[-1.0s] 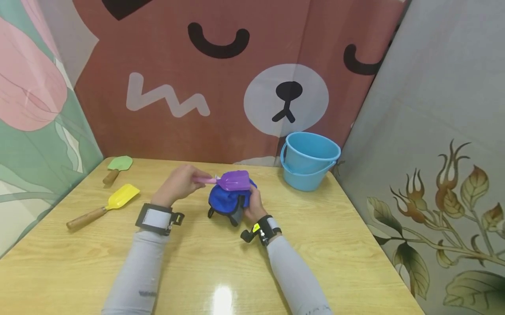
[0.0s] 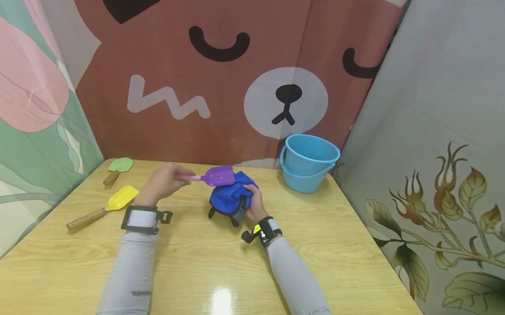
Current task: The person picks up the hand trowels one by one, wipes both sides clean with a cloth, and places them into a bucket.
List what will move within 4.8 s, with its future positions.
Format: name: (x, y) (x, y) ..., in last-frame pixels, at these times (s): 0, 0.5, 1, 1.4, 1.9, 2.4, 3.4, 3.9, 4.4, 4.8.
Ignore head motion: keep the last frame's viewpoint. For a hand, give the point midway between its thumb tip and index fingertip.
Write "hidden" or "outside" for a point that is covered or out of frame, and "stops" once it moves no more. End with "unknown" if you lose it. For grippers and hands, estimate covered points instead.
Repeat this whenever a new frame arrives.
purple trowel with pink handle: (208, 178) (217, 179) (222, 181) (224, 182) (225, 184) (220, 183) (218, 174) (252, 162) (287, 150) (300, 152)
blue cleaning cloth: (232, 196) (229, 198) (225, 201) (224, 202) (227, 202) (230, 201) (248, 203) (257, 213) stops
left hand: (195, 180) (204, 182) (210, 183) (212, 184) (213, 185) (207, 184) (206, 178) (246, 165) (284, 154) (296, 155)
right hand: (245, 185) (242, 185) (238, 187) (240, 187) (243, 186) (243, 188) (256, 191) (260, 201) stops

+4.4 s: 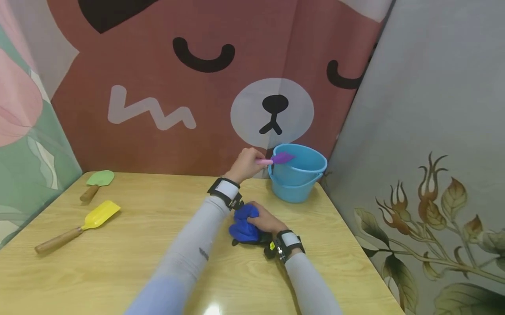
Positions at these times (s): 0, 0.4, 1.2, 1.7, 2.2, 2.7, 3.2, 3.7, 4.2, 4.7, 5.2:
purple trowel with pink handle: (274, 160) (287, 162) (290, 148) (295, 152) (302, 167) stops
blue cleaning cloth: (246, 225) (247, 227) (253, 233) (255, 234) (254, 234) (246, 226) (245, 225) (243, 227) (239, 229) stops
left hand: (271, 164) (284, 165) (293, 155) (298, 153) (296, 163) (282, 161) (232, 171) (167, 188) (98, 212) unknown
right hand: (247, 213) (247, 213) (248, 209) (250, 206) (249, 207) (246, 213) (244, 214) (240, 216) (236, 223) (234, 225) (230, 228)

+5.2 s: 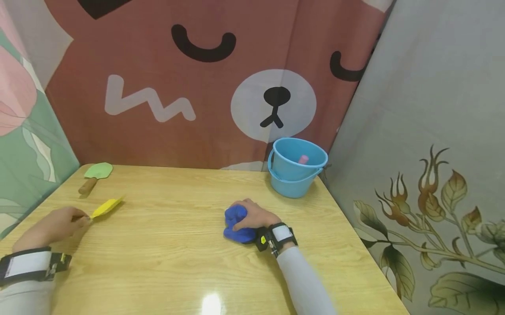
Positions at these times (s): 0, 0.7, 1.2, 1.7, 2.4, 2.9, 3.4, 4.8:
blue cleaning cloth: (239, 224) (220, 204) (218, 185) (217, 172) (210, 176) (208, 180) (210, 181) (233, 175)
yellow trowel with wooden handle: (91, 218) (143, 190) (175, 187) (187, 188) stops
left hand: (89, 219) (142, 194) (173, 191) (188, 192) (191, 190) (193, 191) (192, 191) (185, 189)
right hand: (232, 221) (215, 193) (220, 171) (226, 158) (208, 174) (206, 178) (211, 180) (237, 169)

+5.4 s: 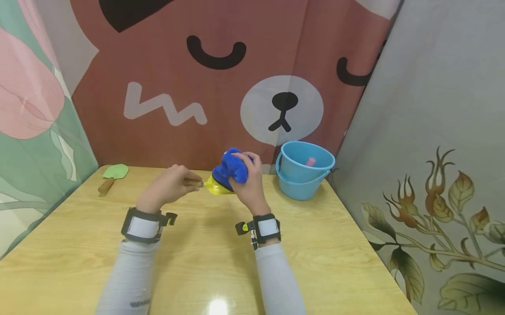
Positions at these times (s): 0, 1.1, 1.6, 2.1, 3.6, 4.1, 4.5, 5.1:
blue cleaning cloth: (230, 169) (217, 180) (218, 179) (224, 181) (233, 173) (221, 181) stops
right hand: (232, 165) (213, 180) (216, 179) (225, 180) (234, 173) (222, 180) stops

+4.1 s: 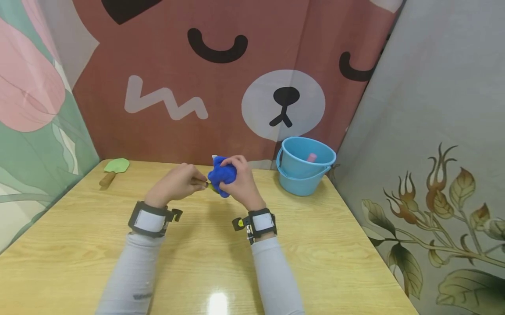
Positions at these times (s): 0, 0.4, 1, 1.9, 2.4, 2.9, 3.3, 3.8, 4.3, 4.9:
blue cleaning cloth: (222, 176) (223, 177) (224, 177) (235, 176) (242, 174) (249, 173) (245, 167) (231, 172) (227, 176) (229, 176)
left hand: (209, 187) (210, 187) (211, 187) (207, 184) (205, 183) (199, 180) (206, 185) stops
right hand: (222, 175) (222, 177) (224, 178) (236, 176) (242, 174) (249, 171) (245, 166) (232, 169) (227, 175) (230, 176)

